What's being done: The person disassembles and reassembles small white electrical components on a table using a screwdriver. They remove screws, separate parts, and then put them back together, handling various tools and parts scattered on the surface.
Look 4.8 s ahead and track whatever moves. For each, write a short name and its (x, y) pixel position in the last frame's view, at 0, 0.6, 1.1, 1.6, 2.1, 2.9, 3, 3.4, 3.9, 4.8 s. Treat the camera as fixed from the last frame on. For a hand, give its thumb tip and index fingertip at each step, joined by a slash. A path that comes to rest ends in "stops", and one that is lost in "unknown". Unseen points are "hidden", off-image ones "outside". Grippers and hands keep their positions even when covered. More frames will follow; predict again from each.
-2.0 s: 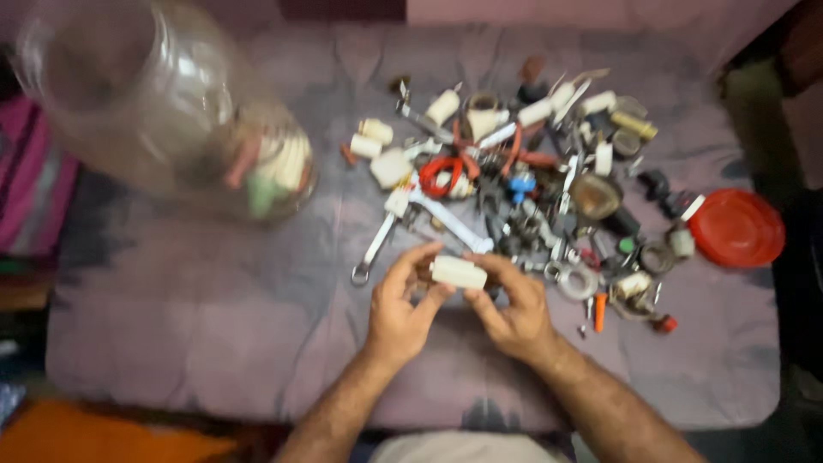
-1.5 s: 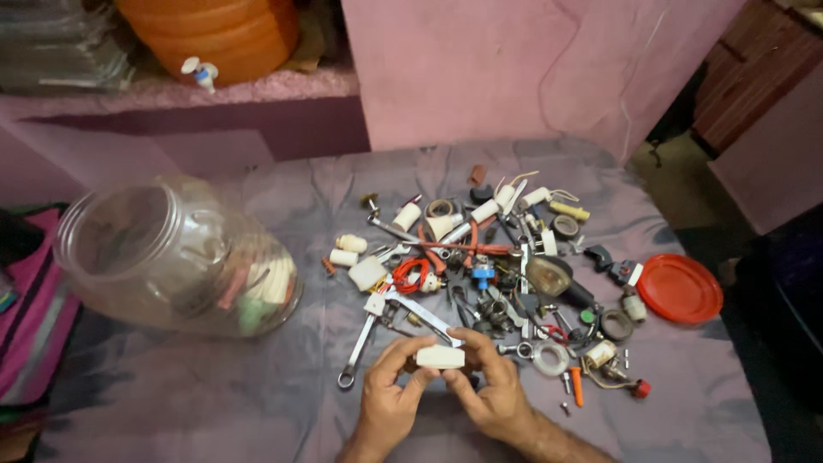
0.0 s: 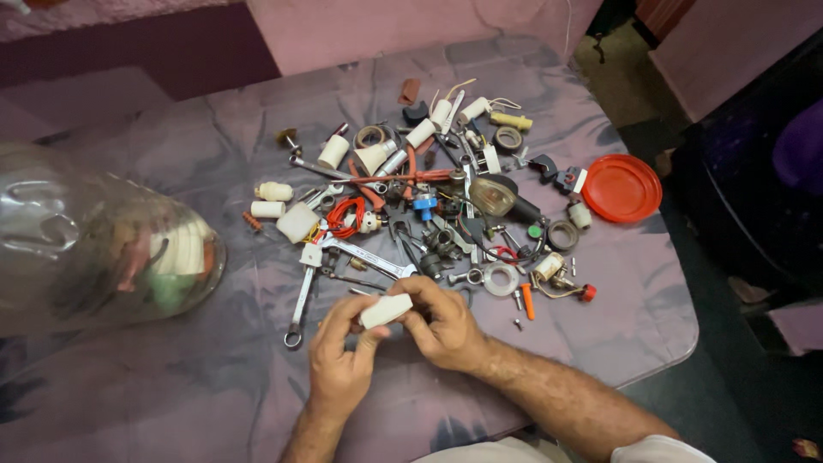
white plastic switch body: (386, 311) (385, 309) (376, 311) (328, 307) (319, 303) (328, 303) (329, 301) (339, 307) (349, 324) (351, 328)
white switch cover with two holes: hidden hidden (375, 307) (329, 303) (321, 300) (334, 301) (335, 300) (346, 306) (357, 322) (358, 328)
black-handled screwdriver: hidden (444, 298) (416, 302) (391, 305) (389, 312) (390, 315) (390, 315) (404, 320) (410, 316) (414, 318)
left hand: (385, 326)/(363, 292) (391, 332)/(369, 292) (377, 320)/(362, 295) (327, 311)/(314, 279) (312, 312)/(314, 278) (329, 310)/(327, 283) (330, 309)/(329, 282) (340, 312)/(336, 284) (338, 325)/(350, 288) (351, 329)/(352, 292)
right hand: (401, 314)/(395, 286) (395, 317)/(393, 295) (399, 309)/(400, 282) (392, 323)/(389, 294) (395, 318)/(385, 297) (391, 327)/(381, 308) (390, 328)/(380, 310) (399, 324)/(399, 313) (405, 332)/(406, 302) (409, 330)/(411, 312)

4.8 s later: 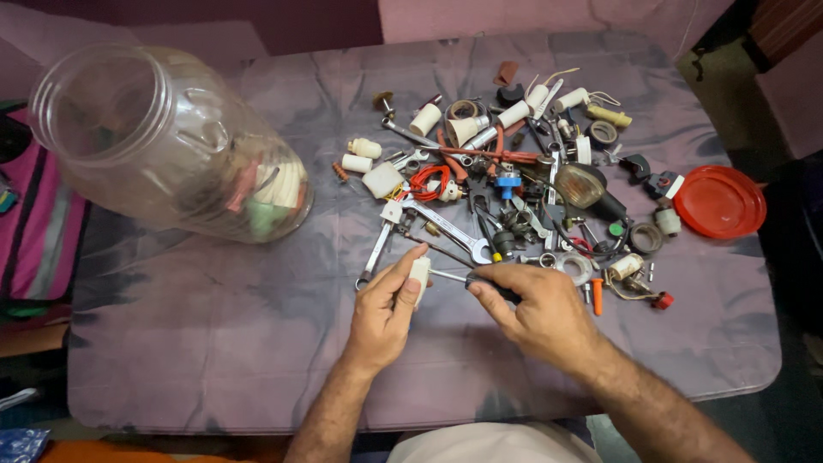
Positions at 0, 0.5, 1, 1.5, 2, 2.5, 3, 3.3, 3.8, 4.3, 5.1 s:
black-handled screwdriver: (478, 282) (475, 279) (474, 276) (475, 273) (482, 270) (486, 270) (487, 268) (486, 269) (482, 265) (482, 290) (480, 292)
right hand: (474, 289)/(477, 275) (468, 294)/(472, 267) (469, 287)/(475, 263) (470, 284)/(474, 262) (477, 277)/(479, 258) (479, 278)/(481, 260) (476, 274)/(484, 257) (478, 279)/(488, 259) (478, 277)/(483, 254) (480, 302)/(482, 279) (473, 302)/(484, 287)

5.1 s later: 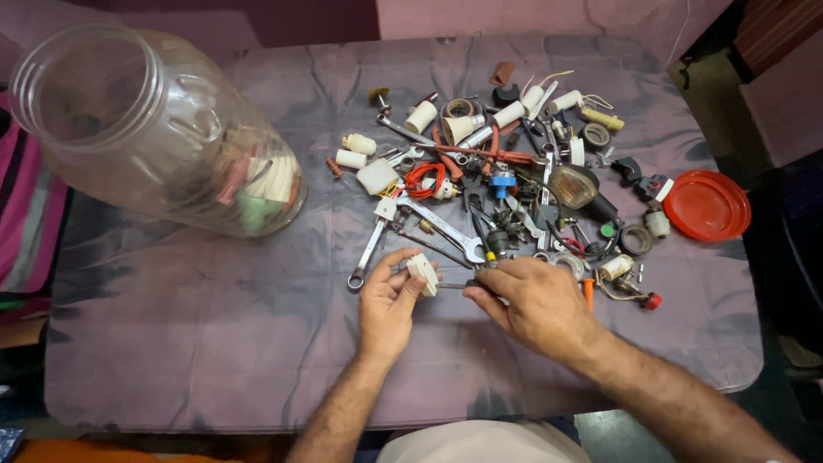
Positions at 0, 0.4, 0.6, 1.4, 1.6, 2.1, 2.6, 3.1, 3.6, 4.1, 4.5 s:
white plastic switch body: (420, 274) (410, 269) (404, 269) (399, 269) (398, 269) (400, 272) (402, 271) (393, 268) (401, 264) (415, 273) (424, 289)
white switch cover with two holes: (427, 273) (417, 268) (409, 266) (404, 266) (404, 266) (405, 268) (408, 267) (397, 263) (403, 261) (418, 269) (432, 287)
black-handled screwdriver: (477, 286) (467, 279) (458, 276) (436, 270) (443, 271) (443, 273) (447, 269) (455, 289) (460, 276) stops
left hand: (421, 275)/(416, 250) (410, 270)/(404, 245) (403, 270)/(399, 245) (397, 268)/(393, 245) (394, 268)/(393, 246) (397, 272)/(395, 248) (398, 271)/(394, 246) (388, 268)/(387, 252) (397, 266)/(394, 246) (409, 275)/(408, 253) (415, 285)/(426, 261)
right hand: (470, 295)/(481, 281) (462, 295)/(480, 276) (461, 292)/(462, 267) (452, 286)/(441, 259) (447, 286)/(466, 268) (444, 293)/(459, 268) (471, 279)/(455, 262) (457, 306)/(461, 287) outside (469, 312)/(462, 263) (442, 323)/(415, 264)

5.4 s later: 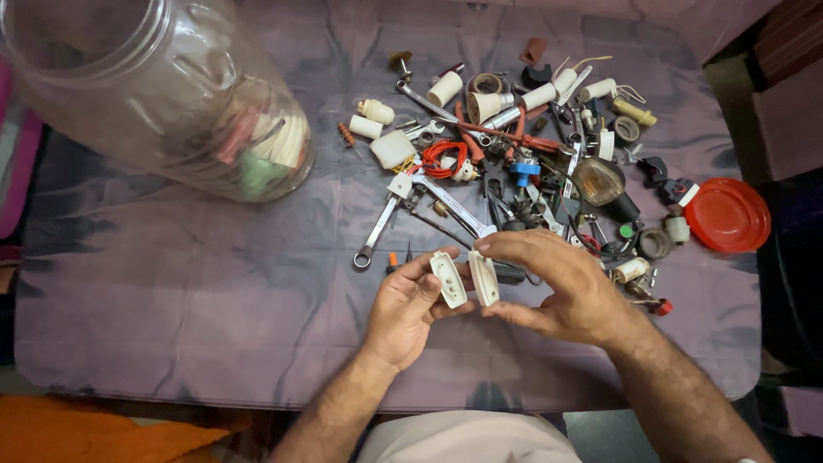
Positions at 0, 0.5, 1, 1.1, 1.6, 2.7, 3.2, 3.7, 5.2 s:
white plastic switch body: (447, 279) (405, 272) (407, 273) (407, 272) (412, 265) (413, 270) (398, 267) (400, 261) (405, 272)
white switch cover with two holes: (484, 278) (457, 306) (452, 310) stops
black-handled screwdriver: (505, 273) (505, 273) (468, 268) (466, 267) (466, 316) (461, 350) (432, 339) (435, 326) (461, 316)
left hand: (431, 274)/(454, 252) (394, 271)/(408, 246) (392, 269)/(401, 241) (395, 270)/(404, 239) (397, 263)/(416, 250) (406, 271)/(412, 250) (401, 268)/(397, 249) (397, 262)/(400, 246) (395, 281)/(415, 252)
right hand: (490, 315)/(488, 249) (465, 335)/(449, 281) (471, 291)/(471, 256) (465, 284)/(462, 257) (481, 319)/(488, 298) (492, 342)/(494, 323) (471, 342)/(466, 303) (495, 312)/(498, 296) (479, 315)/(488, 290)

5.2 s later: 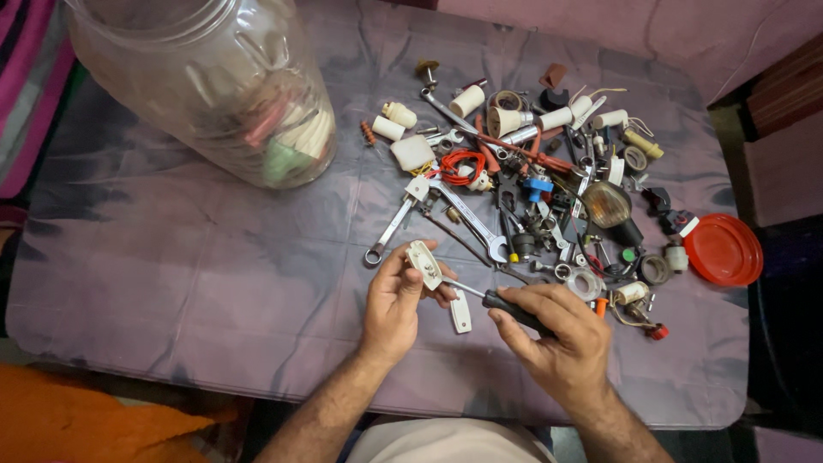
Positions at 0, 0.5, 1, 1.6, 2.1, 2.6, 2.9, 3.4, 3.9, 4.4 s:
white plastic switch body: (423, 264) (429, 268) (432, 267) stops
left hand: (415, 272)/(433, 246) (427, 279)/(437, 247) (433, 281)/(441, 250) (434, 278)/(440, 252) (435, 278)/(442, 248) (437, 281)/(445, 251) (436, 279)/(444, 252) (435, 275)/(446, 249) (439, 276)/(448, 249) (441, 282)/(442, 249)

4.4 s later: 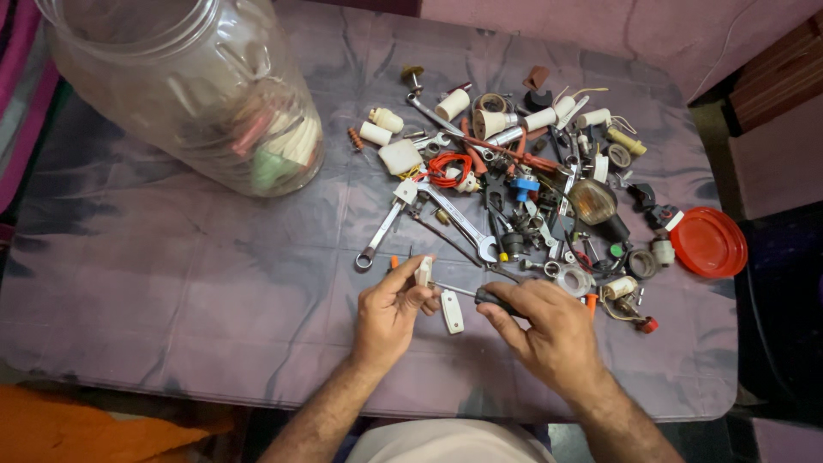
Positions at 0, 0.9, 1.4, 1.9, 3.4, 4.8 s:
white plastic switch body: (423, 273) (417, 270) (416, 266) (441, 250) (460, 230) (457, 234)
black-handled screwdriver: (489, 298) (512, 282) (487, 288) hidden hidden hidden
left hand: (427, 288)/(426, 255) (411, 274)/(424, 254) (410, 267)/(420, 252) (437, 254)/(441, 236) (458, 245)/(456, 223) (462, 253)/(457, 226)
right hand: (484, 310)/(490, 286) (507, 292)/(517, 273) (483, 299)/(493, 284) (464, 264)/(470, 245) (478, 241)/(485, 226) (477, 244)/(477, 235)

